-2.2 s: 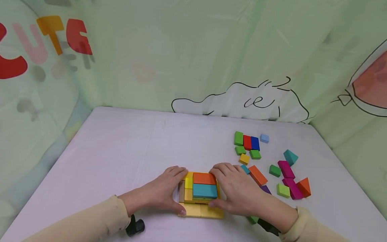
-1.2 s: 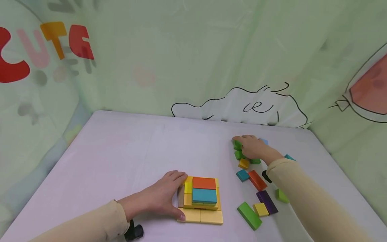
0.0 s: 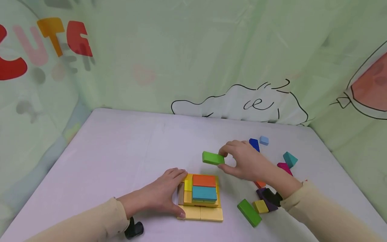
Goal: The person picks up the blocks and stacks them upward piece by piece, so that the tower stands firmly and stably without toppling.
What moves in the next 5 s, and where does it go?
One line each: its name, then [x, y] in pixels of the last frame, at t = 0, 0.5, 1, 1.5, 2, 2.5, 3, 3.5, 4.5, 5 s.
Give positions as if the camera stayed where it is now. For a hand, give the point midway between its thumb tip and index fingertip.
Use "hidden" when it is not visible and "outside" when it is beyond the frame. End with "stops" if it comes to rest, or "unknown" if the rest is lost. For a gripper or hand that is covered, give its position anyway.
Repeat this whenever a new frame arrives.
green rectangular block: [213, 159] [206, 178] stops
red rectangular block: [246, 149] [246, 149] [246, 149] [246, 149] [246, 149] [246, 150] [246, 150] [220, 167] [206, 192] [205, 190]
right hand: [229, 163] [223, 180] [221, 182] [221, 182] [245, 150] [261, 161] [262, 161] [238, 172] [224, 195] [215, 186]

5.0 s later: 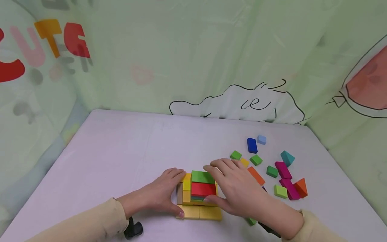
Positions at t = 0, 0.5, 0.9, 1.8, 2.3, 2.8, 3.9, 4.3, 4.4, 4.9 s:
dark blue rectangular block: [252, 145] [252, 145] [252, 145] [244, 146] [231, 143] [206, 174] stops
right hand: [213, 185] [206, 185] [222, 155] [259, 150] [247, 149] [223, 178] [221, 178] [251, 163] [258, 167] [270, 182]

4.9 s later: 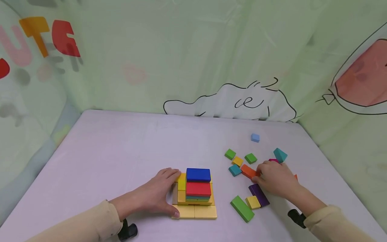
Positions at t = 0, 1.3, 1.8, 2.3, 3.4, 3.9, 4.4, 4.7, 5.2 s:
orange rectangular block: [249, 172] [200, 188] stops
green rectangular block: [242, 208] [242, 208] [242, 208] [242, 208] [242, 208] [242, 208] [240, 212] [240, 211] [209, 168]
right hand: [264, 179] [219, 190] [218, 189] [202, 180] [224, 166] [253, 204] [252, 219] [254, 215] [226, 172]

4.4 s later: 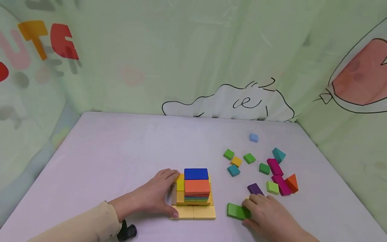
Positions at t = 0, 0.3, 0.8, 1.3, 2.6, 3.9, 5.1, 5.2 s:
green rectangular block: [238, 212] [239, 210] [206, 167] [195, 170] stops
right hand: [251, 218] [253, 215] [224, 172] [213, 172] [198, 176] [191, 175] [212, 173] [212, 173]

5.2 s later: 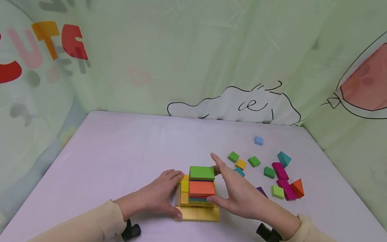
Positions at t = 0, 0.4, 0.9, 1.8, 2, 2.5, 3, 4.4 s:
purple rectangular block: [262, 192] [262, 192] [262, 192] [261, 195] [261, 196] [262, 195] [264, 184] [202, 185]
right hand: [217, 175] [216, 176] [216, 176] [273, 204] [274, 206] [277, 202] [277, 194] [221, 189]

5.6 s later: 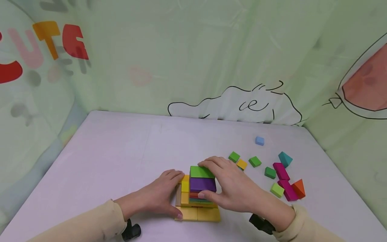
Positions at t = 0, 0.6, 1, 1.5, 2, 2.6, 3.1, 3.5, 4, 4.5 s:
right hand: [207, 178] [216, 181] stops

